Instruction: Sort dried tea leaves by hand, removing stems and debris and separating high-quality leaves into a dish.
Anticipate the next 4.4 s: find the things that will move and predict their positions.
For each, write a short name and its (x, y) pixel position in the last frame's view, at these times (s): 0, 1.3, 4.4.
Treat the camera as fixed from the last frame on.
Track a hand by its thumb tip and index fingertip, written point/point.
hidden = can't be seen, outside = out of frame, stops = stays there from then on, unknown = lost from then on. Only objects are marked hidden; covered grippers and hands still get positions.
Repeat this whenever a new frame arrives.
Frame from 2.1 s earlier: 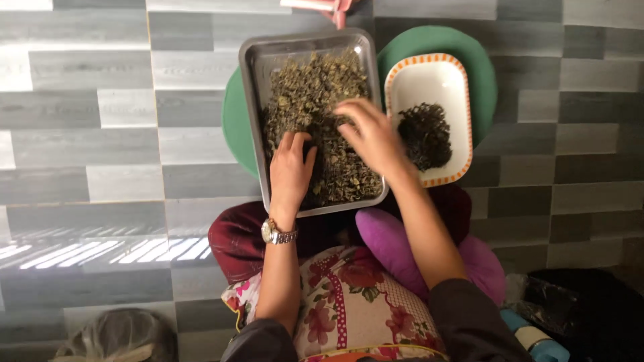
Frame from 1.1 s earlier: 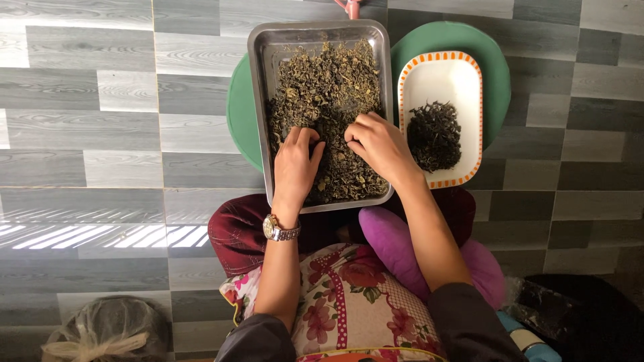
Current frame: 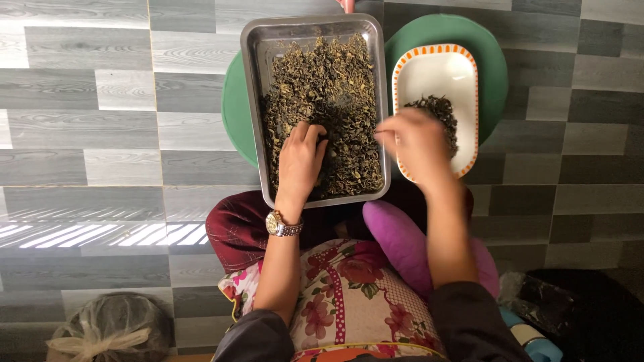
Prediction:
left hand: (326, 142)/(321, 133) (345, 146)/(340, 131) (326, 144)/(315, 131)
right hand: (380, 136)/(386, 129) (352, 139)/(348, 137) (366, 20)/(372, 6)

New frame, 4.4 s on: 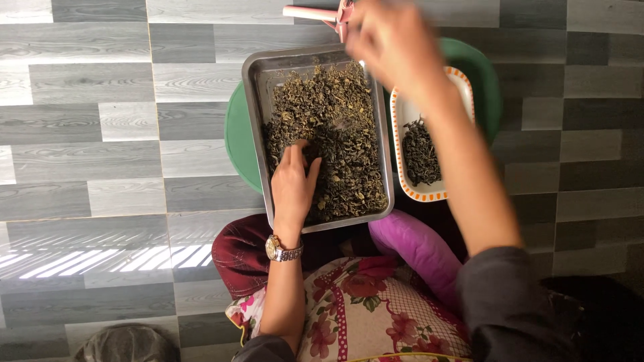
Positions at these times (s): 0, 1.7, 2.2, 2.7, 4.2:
left hand: (319, 158)/(307, 146) (327, 164)/(320, 160) (324, 163)/(320, 158) (325, 163)/(322, 157) (320, 157)/(317, 148)

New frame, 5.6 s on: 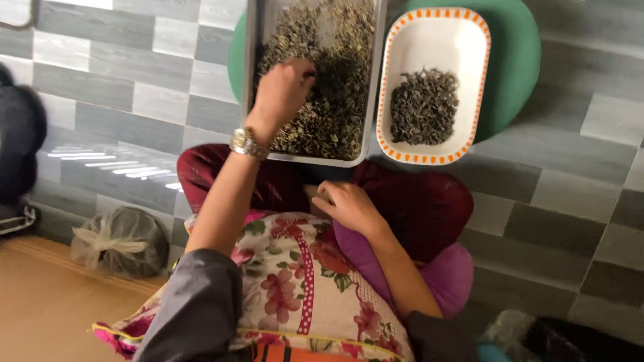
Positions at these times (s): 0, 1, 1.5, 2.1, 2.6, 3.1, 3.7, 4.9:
left hand: (312, 82)/(309, 77) (322, 170)/(319, 170) (331, 182)/(328, 182) (337, 180)/(335, 180) (346, 176)/(345, 176) (348, 178)/(347, 177) (354, 173)/(357, 176) (351, 170)/(364, 163)
right hand: (315, 200)/(323, 192) (329, 212)/(334, 209) (320, 208)/(325, 204) (324, 205)/(330, 201) (328, 204)/(333, 200) (330, 204)/(336, 199) (334, 205)/(339, 201) (348, 196)/(353, 193)

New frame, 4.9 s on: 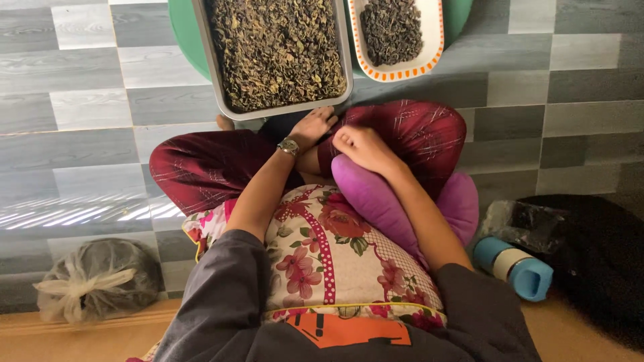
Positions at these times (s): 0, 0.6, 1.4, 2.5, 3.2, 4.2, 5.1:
left hand: (324, 127)/(334, 117) (322, 131)/(331, 121) (327, 140)/(335, 131) (308, 130)/(309, 125) (304, 130)/(305, 124) (315, 120)/(316, 109) (315, 142)/(316, 129)
right hand: (335, 141)/(338, 139) (338, 131)/(343, 125) (340, 101)/(344, 89) (355, 110)/(353, 93) (342, 101)/(337, 92) (337, 159)/(341, 152) (402, 37)/(412, 39)

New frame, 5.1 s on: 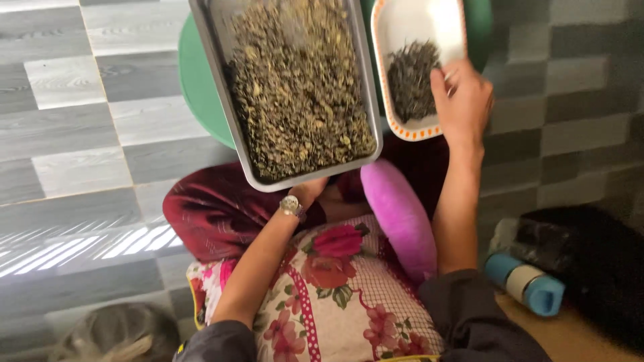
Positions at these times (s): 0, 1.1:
left hand: (330, 166)/(330, 152) (334, 157)/(334, 138)
right hand: (434, 73)/(445, 75) (388, 164)/(382, 164)

